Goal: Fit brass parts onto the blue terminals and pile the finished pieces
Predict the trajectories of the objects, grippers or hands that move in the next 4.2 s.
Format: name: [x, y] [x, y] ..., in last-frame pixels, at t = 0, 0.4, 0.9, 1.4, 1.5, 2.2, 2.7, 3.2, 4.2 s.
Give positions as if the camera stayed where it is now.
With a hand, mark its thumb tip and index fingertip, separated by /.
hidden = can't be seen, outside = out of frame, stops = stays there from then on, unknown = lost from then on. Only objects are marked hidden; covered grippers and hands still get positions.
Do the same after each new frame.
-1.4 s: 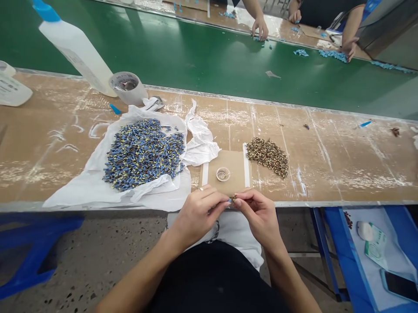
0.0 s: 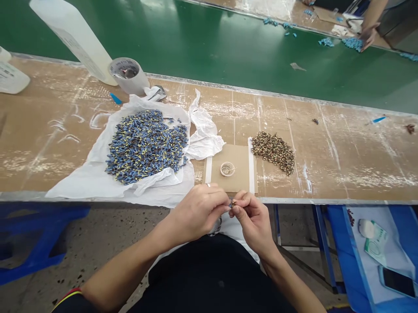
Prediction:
blue terminal with brass part: [232, 205] [232, 199] [230, 199] [230, 196] [231, 196] [229, 204] [227, 208] [224, 206] [303, 118]
left hand: [227, 205]/[224, 213] [228, 204]/[231, 206] [228, 203]/[222, 214] [227, 198]/[221, 208] [227, 198]/[220, 208] [226, 207]/[220, 218] [221, 213]/[218, 224] [219, 207]/[217, 218] [174, 151]/[173, 151]
right hand: [234, 207]/[236, 211] [237, 202]/[238, 204] [238, 199]/[234, 207] [236, 195]/[234, 207] [237, 194]/[236, 206] [233, 201]/[234, 216] [228, 209]/[231, 222] [231, 205]/[225, 214] [313, 126]/[311, 130]

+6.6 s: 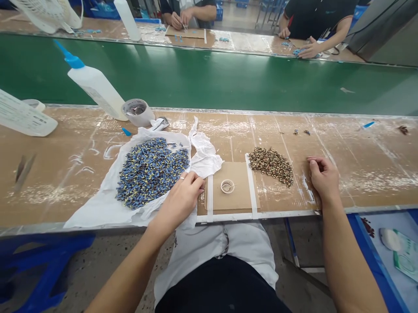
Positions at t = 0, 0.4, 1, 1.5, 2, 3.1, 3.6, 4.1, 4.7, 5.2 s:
blue terminal: hidden hidden hidden [215, 191] [214, 195] [215, 200] [215, 199] [221, 201] stops
thin wooden toothpick: [231, 186] [231, 186] [231, 186] [231, 186] [231, 186] [230, 186] [228, 186] [239, 187] [230, 197] [229, 197]
left hand: [199, 188]/[202, 192] [195, 193]/[197, 198] [204, 191]/[208, 190] [212, 194]/[217, 195] [214, 198]/[218, 191] [217, 201]/[211, 207] [217, 201]/[214, 204] [223, 204]/[220, 205] stops
right hand: [312, 162]/[308, 161] [312, 161]/[308, 161] [282, 175]/[278, 174] [252, 189]/[248, 189] [243, 186]/[240, 186] [234, 187]/[233, 190] [232, 186]/[230, 187] [248, 186]/[245, 186] [240, 195]/[237, 195] [236, 197]/[233, 196]

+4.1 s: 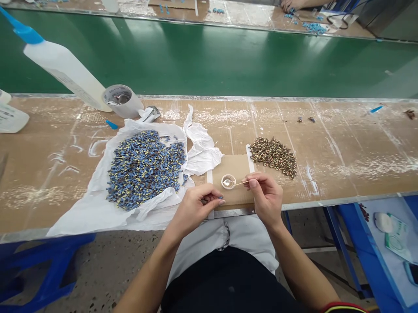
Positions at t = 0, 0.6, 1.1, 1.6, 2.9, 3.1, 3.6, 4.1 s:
thin wooden toothpick: [240, 183] [231, 193] [230, 193] [225, 195] [229, 181] [233, 182] stops
right hand: [251, 181]/[247, 181] [241, 191]/[238, 191] [238, 193]/[234, 193] [231, 196]/[227, 198] [237, 183]/[232, 179] [255, 171]/[251, 166] [252, 164]/[250, 159] [253, 164]/[250, 168]

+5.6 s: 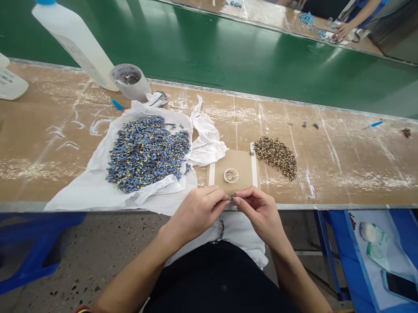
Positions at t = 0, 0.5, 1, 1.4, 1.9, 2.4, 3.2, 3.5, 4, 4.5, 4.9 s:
blue terminal: [229, 198] [229, 201] [232, 209] [228, 208] [225, 215] [228, 206] [233, 206] [236, 211] [237, 217] [233, 220] [234, 212]
small brass part: [233, 197] [233, 199] [234, 206] [230, 206] [226, 213] [232, 202] [236, 205] [238, 210] stops
left hand: [226, 200]/[226, 204] [226, 204]/[222, 211] [228, 212]/[225, 218] [221, 209]/[220, 217] [219, 216]/[217, 226] [228, 211]/[229, 210] [233, 209]/[227, 220] [235, 215]/[227, 227] [238, 224]/[233, 237] [234, 227]/[227, 241] [234, 219]/[226, 231]
right hand: [236, 201]/[236, 199] [235, 206]/[236, 208] [237, 212]/[241, 216] [234, 211]/[236, 217] [229, 217]/[233, 223] [236, 206]/[238, 208] [240, 201]/[239, 214] [240, 208]/[239, 220] [239, 218]/[242, 231] [235, 220]/[240, 233] [239, 211]/[238, 224]

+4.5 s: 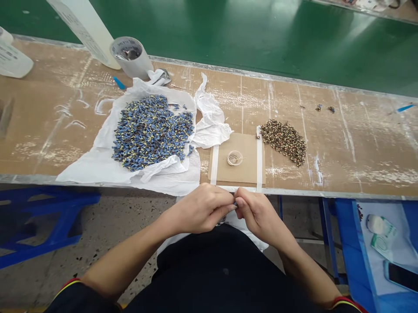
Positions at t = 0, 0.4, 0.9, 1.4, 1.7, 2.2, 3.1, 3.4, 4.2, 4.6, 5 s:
blue terminal: [234, 202] [235, 194] [237, 195] [235, 197] [234, 193] [237, 183] [324, 109] stops
small brass part: [239, 191] [238, 191] [241, 194] [238, 191] [236, 190] [240, 182] [323, 108] stops
blue terminal: hidden hidden hidden hidden hidden hidden hidden [149, 123] [193, 149] [206, 154] [212, 159]
left hand: [234, 206]/[227, 218] [233, 197]/[226, 209] [238, 198]/[234, 210] [236, 201]/[224, 214] [235, 194]/[230, 207] [232, 180]/[229, 184] [158, 126]/[156, 131] [149, 119]/[149, 124] [196, 152]/[197, 148] [204, 154]/[211, 157] [210, 160]/[215, 163]
right hand: [235, 199]/[240, 212] [240, 191]/[238, 204] [244, 192]/[240, 206] [237, 197]/[240, 209] [239, 191]/[240, 205] [246, 183]/[244, 185] [321, 130]/[320, 129] [319, 145]/[319, 143] [323, 143]/[319, 144] [333, 142]/[327, 141] [249, 161]/[248, 153]

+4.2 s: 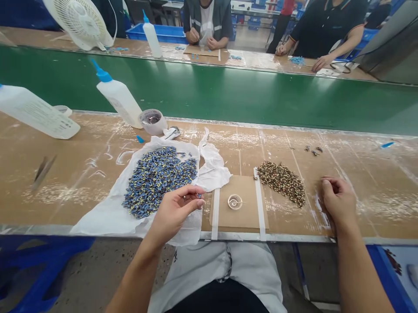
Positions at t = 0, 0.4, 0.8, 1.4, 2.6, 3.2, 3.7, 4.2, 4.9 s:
blue terminal: [200, 197] [212, 200] [217, 204] [219, 207] [228, 217] stops
thin wooden toothpick: [238, 203] [238, 203] [238, 203] [236, 200] [240, 213] [235, 214] [232, 214] [232, 214] [242, 202]
left hand: [202, 199]/[203, 195] [210, 201]/[216, 202] [215, 205]/[220, 207] [216, 209]/[223, 208] [226, 218]/[234, 218] [227, 219]/[234, 219] [227, 219]/[232, 222] [226, 218]/[232, 222] [225, 216]/[234, 217]
right hand: [324, 182]/[321, 182] [332, 182]/[327, 180] [252, 205]/[251, 196] [240, 202]/[237, 202] [250, 212]/[247, 213] [244, 215]/[240, 215] [240, 216]/[236, 217] [239, 215]/[234, 216] [255, 195]/[251, 189]

